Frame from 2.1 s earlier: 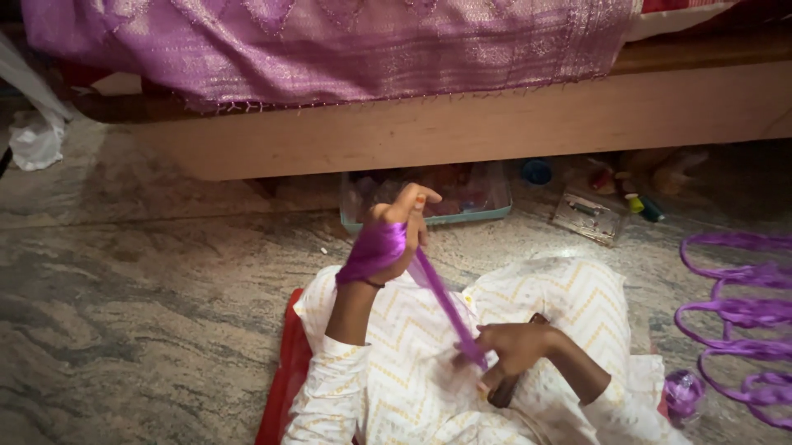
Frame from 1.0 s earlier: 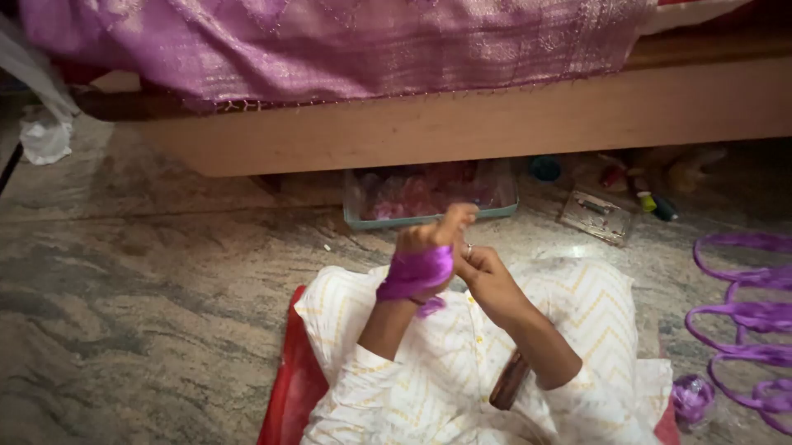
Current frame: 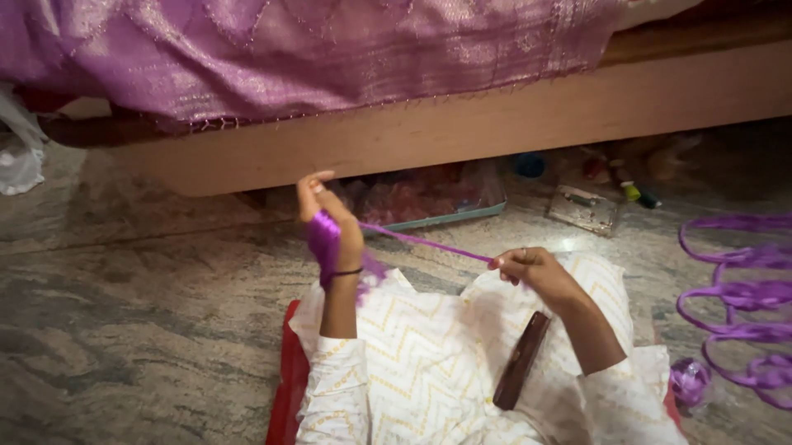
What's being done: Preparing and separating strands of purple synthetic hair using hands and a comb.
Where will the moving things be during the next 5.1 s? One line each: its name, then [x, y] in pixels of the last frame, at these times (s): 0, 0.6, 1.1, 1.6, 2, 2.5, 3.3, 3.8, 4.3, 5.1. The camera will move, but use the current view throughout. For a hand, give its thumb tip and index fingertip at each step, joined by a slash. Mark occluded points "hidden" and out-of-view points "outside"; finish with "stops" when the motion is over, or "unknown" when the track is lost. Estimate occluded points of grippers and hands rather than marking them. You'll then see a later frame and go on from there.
bundle of purple synthetic hair: [327, 242] [391, 212] [377, 184] [386, 182] [387, 178] [381, 188] [375, 187] [379, 226] [367, 231] [383, 227]
left hand: [319, 182]/[331, 173] [414, 148]/[425, 144] [415, 125]/[434, 133] [422, 127]/[440, 134] [415, 122]/[442, 130] [418, 135]/[444, 141] [404, 143]/[434, 147] [430, 183]/[440, 176] [412, 172]/[426, 170] [426, 174]/[437, 166]
right hand: [500, 263]/[492, 267] [430, 221]/[431, 208] [437, 209]/[431, 203] [457, 205]/[449, 197] [464, 194]/[454, 190] [430, 208]/[422, 196] [481, 191]/[457, 217] [480, 292]/[468, 289] [476, 353]/[440, 328] [491, 250]/[487, 242]

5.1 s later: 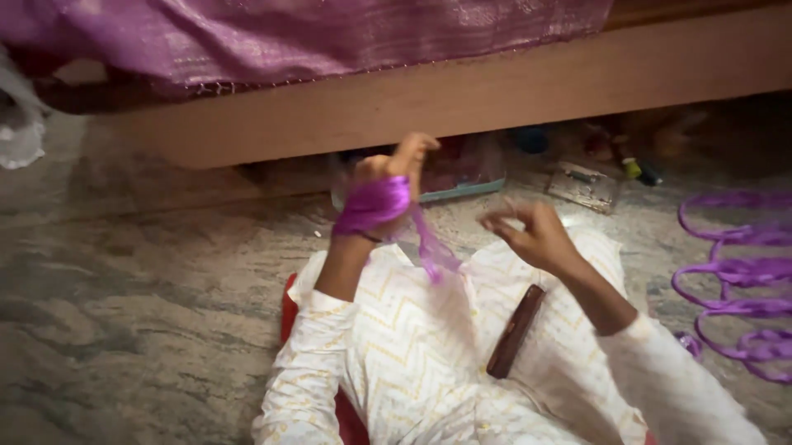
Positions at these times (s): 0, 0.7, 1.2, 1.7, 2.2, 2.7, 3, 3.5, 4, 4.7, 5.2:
bundle of purple synthetic hair: [376, 204] [304, 181] [391, 192] [415, 181] [413, 171] [410, 168] [410, 166] [387, 177] [421, 198] [323, 195] [376, 211]
left hand: [419, 150]/[431, 141] [291, 117]/[304, 100] [404, 132]/[414, 119] [441, 117]/[452, 111] [448, 114]/[471, 124] [448, 116]/[468, 128] [439, 125]/[461, 137] [429, 116]/[443, 131] [466, 142]/[471, 148] [313, 129]/[330, 121] [379, 147]/[391, 139]
right hand: [488, 230]/[484, 223] [509, 227]/[501, 234] [520, 212]/[519, 203] [453, 200]/[457, 187] [478, 191]/[469, 188] [474, 191]/[471, 189] [476, 190]/[477, 185] [538, 269]/[524, 267] [496, 205]/[493, 192] [508, 223]/[500, 226] [541, 239]/[537, 233]

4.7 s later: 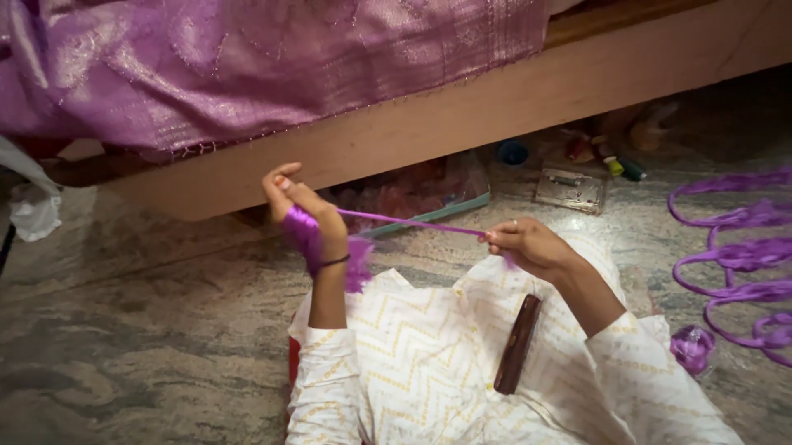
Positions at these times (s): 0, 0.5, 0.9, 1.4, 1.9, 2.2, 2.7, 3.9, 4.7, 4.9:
bundle of purple synthetic hair: [306, 235] [361, 241] [399, 239] [391, 238] [391, 255] [411, 304] [457, 328] [426, 276] [482, 217] [465, 207]
thin strand of purple synthetic hair: hidden hidden hidden hidden hidden [467, 231] [612, 178] [739, 196] [721, 198] [721, 198]
left hand: [286, 176]/[302, 166] [352, 184]/[362, 174] [405, 183]/[412, 177] [394, 185]/[413, 183] [397, 205]/[415, 203] [447, 258]/[473, 289] [433, 296]/[449, 285] [354, 280]/[385, 274] [511, 171]/[531, 166] [501, 156]/[517, 144]
right hand: [492, 236]/[485, 240] [527, 246]/[523, 241] [440, 243]/[427, 242] [448, 252]/[440, 271] [448, 261]/[450, 274] [476, 219]/[476, 218] [627, 161]/[630, 167] [679, 225]/[681, 229] [585, 192]/[585, 191] [512, 208]/[511, 195]

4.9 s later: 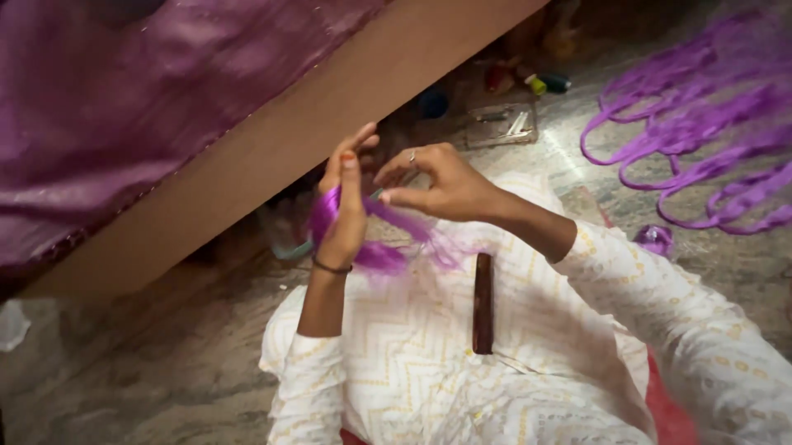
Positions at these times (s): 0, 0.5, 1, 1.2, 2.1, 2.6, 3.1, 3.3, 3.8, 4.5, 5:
bundle of purple synthetic hair: [337, 215] [326, 222] [324, 214] [320, 211] [314, 205] [307, 208] [313, 205] [315, 205] [313, 209] [310, 211] [310, 215]
left hand: [345, 153]/[369, 128] [335, 168]/[369, 148] [335, 164]/[367, 147] [335, 162]/[365, 144] [322, 158]/[355, 145] [319, 160]/[353, 149] [325, 161]/[358, 153] [329, 162]/[360, 155] [325, 165]/[357, 158] [325, 167]/[357, 163] [323, 170]/[358, 165]
right hand: [389, 195]/[386, 181] [368, 219]/[370, 205] [377, 215]/[374, 195] [363, 222]/[369, 199] [370, 212]/[370, 204] [361, 201]/[361, 197] [362, 206]/[362, 201] [363, 206]/[366, 201] [360, 203]/[357, 200] [354, 205]/[349, 202] [352, 209]/[350, 209]

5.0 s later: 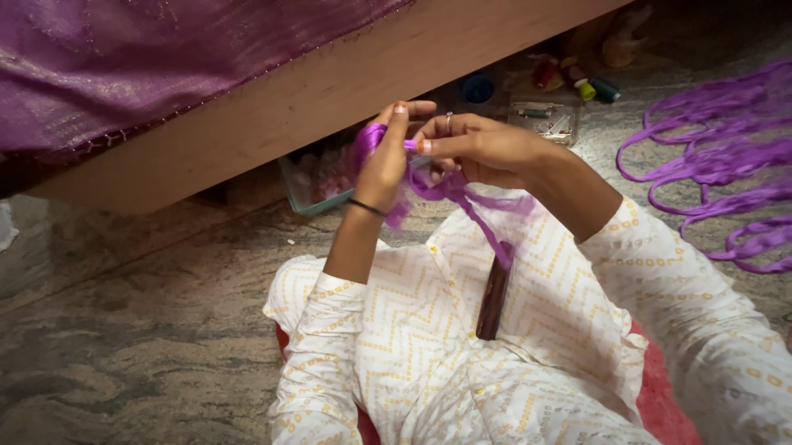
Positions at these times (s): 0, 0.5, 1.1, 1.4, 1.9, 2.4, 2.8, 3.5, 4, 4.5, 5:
bundle of purple synthetic hair: [375, 146] [366, 145] [352, 165] [342, 158] [344, 132] [350, 105] [317, 101] [345, 112] [353, 102] [351, 101] [331, 94]
left hand: [398, 103]/[429, 107] [383, 102]/[414, 110] [381, 103]/[392, 106] [371, 97]/[395, 106] [380, 79]/[423, 75] [347, 66]/[391, 59] [287, 56]/[336, 47] [332, 75]/[378, 76] [344, 68]/[385, 74] [336, 64]/[383, 72] [314, 48]/[362, 61]
right hand: [424, 144]/[418, 146] [434, 154]/[437, 159] [433, 190]/[450, 188] [452, 197]/[454, 206] [465, 131]/[458, 111] [436, 163]/[432, 157] [400, 178]/[398, 171] [443, 200]/[408, 179] [446, 225]/[418, 189] [452, 240]/[447, 220] [464, 256]/[428, 201]

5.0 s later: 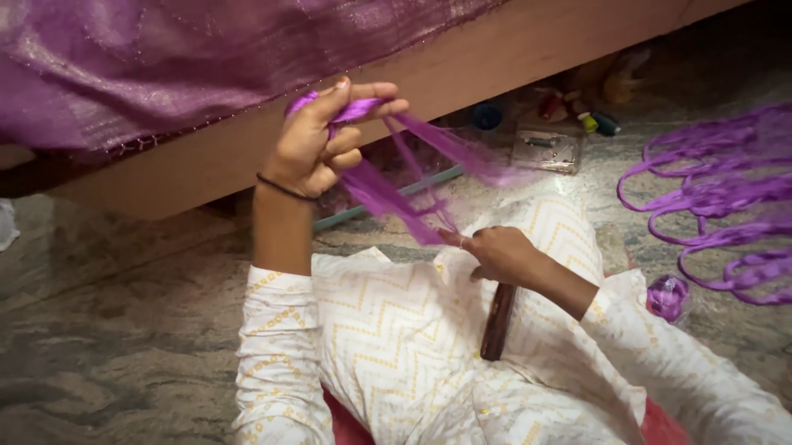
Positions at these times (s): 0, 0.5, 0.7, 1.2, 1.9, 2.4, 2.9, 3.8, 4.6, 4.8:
bundle of purple synthetic hair: [351, 121] [335, 119] [358, 126] [338, 131] [368, 149] [291, 195] [372, 226] [395, 189] [379, 159] [378, 156]
left hand: [341, 81]/[385, 94] [321, 82]/[363, 93] [349, 90]/[387, 103] [325, 96]/[368, 101] [362, 119]/[402, 129] [279, 141]/[297, 132] [369, 183]/[384, 185] [402, 151]/[430, 155] [393, 118]/[426, 128] [395, 117]/[425, 128]
right hand: [469, 283]/[436, 226] [517, 275]/[525, 255] [421, 231]/[394, 180] [456, 278]/[419, 235] [410, 149]/[395, 131] [497, 195]/[492, 199] [593, 224]/[587, 225] [443, 209]/[430, 187] [431, 170]/[430, 167] [426, 174]/[421, 163]

